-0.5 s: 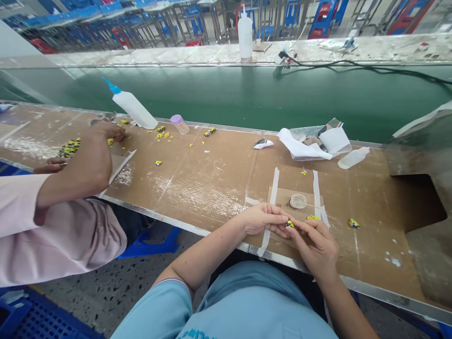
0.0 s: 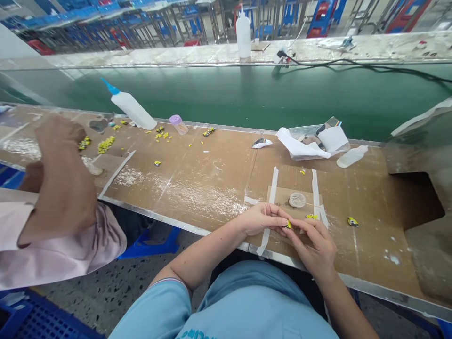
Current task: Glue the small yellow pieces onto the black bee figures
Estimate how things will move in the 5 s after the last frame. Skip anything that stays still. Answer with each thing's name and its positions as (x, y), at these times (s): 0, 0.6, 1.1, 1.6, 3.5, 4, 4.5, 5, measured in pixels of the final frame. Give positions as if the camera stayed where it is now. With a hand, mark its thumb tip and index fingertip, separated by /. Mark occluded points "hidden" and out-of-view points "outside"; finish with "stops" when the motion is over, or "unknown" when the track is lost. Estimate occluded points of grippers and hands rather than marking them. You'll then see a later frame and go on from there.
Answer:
black and yellow bee figure: (288, 224) (288, 226) (292, 225) (296, 223) (348, 221) (351, 223) (353, 225) (356, 227)
black and yellow bee figure: (157, 163) (157, 163) (157, 163) (157, 163) (179, 162) (281, 202) (282, 205) (283, 207)
left hand: (290, 223)/(291, 222) (291, 226)/(289, 223) (290, 231)/(297, 217) (296, 233)/(295, 229) (188, 160)/(191, 158) (286, 202)/(282, 199) (285, 208)/(283, 203) (286, 209)/(283, 203)
right hand: (289, 227)/(289, 221) (287, 228)/(290, 223) (293, 234)/(288, 228) (295, 238)/(294, 233) (344, 231)/(346, 225) (312, 210)/(307, 205) (321, 208)/(315, 208) (312, 213)/(307, 213)

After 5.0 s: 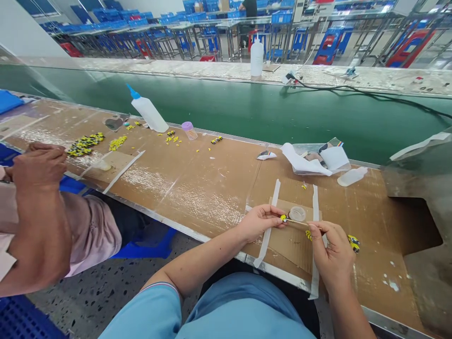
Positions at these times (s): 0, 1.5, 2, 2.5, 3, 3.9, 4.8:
thin glue applicator stick: (298, 222) (302, 222) (301, 223) (301, 222) (314, 219) hidden hidden
right hand: (312, 227)/(307, 227) (318, 227)/(313, 227) (317, 228)/(312, 227) (320, 228)/(315, 228) (322, 228)/(320, 226) (307, 244)/(309, 248) (287, 233)/(285, 232)

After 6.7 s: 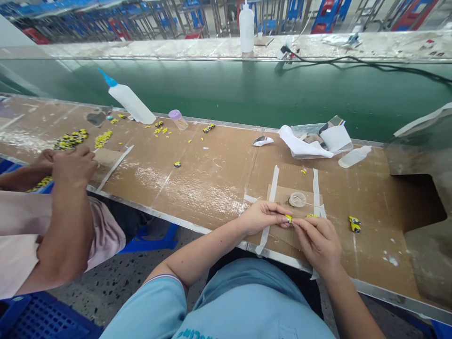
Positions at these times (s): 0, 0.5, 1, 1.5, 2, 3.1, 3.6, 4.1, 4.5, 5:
right hand: (297, 224)/(293, 222) (296, 226)/(292, 223) (296, 224)/(291, 217) (293, 225)/(287, 219) (291, 223)/(288, 215) (288, 224)/(288, 218) (288, 225)/(287, 220) (291, 225)/(286, 214) (293, 222)/(287, 219) (289, 223)/(287, 227)

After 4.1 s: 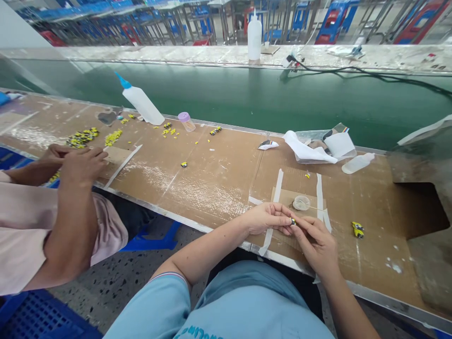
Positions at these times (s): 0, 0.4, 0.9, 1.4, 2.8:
right hand: (295, 227)/(290, 216) (297, 224)/(291, 222) (293, 225)/(290, 229) (296, 224)/(291, 225) (295, 228)/(295, 230)

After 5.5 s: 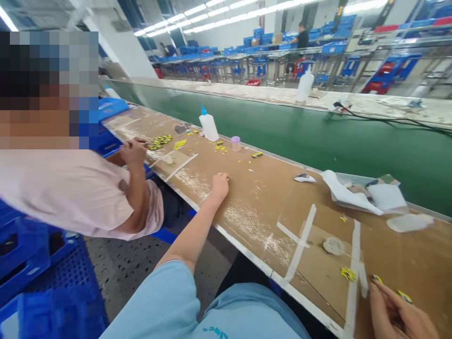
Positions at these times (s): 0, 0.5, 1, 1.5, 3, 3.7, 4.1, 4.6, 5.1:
black and yellow bee figure: (227, 178) (267, 202) (324, 238) stops
left hand: (227, 179)/(231, 180) (306, 222)/(302, 221) (322, 243)/(318, 237) (323, 246)/(320, 240) stops

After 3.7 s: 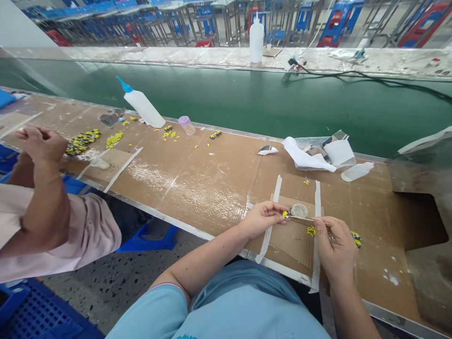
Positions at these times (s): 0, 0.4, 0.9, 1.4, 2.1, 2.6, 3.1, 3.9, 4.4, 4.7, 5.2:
black and yellow bee figure: (285, 215) (286, 214) (287, 214) (286, 214) (286, 216) (289, 223) (291, 223) (289, 224) stops
thin glue applicator stick: (303, 218) (303, 219) (305, 218) (311, 214) hidden hidden hidden hidden hidden hidden hidden
small yellow piece: hidden hidden hidden hidden (309, 230) hidden hidden (294, 229) hidden hidden hidden
left hand: (288, 219)/(287, 212) (289, 219)/(287, 211) (289, 219)/(287, 212) (290, 220)/(288, 212) (289, 221)/(287, 214) (288, 228)/(291, 220) (289, 231)/(295, 217) (290, 225)/(293, 220) (292, 230)/(296, 226) (292, 230)/(294, 226) (291, 227)/(291, 222)
right hand: (318, 222)/(313, 223) (319, 221)/(313, 224) (320, 222)/(315, 225) (322, 219)/(319, 216) (309, 234)/(309, 236) (291, 241)/(286, 230) unknown

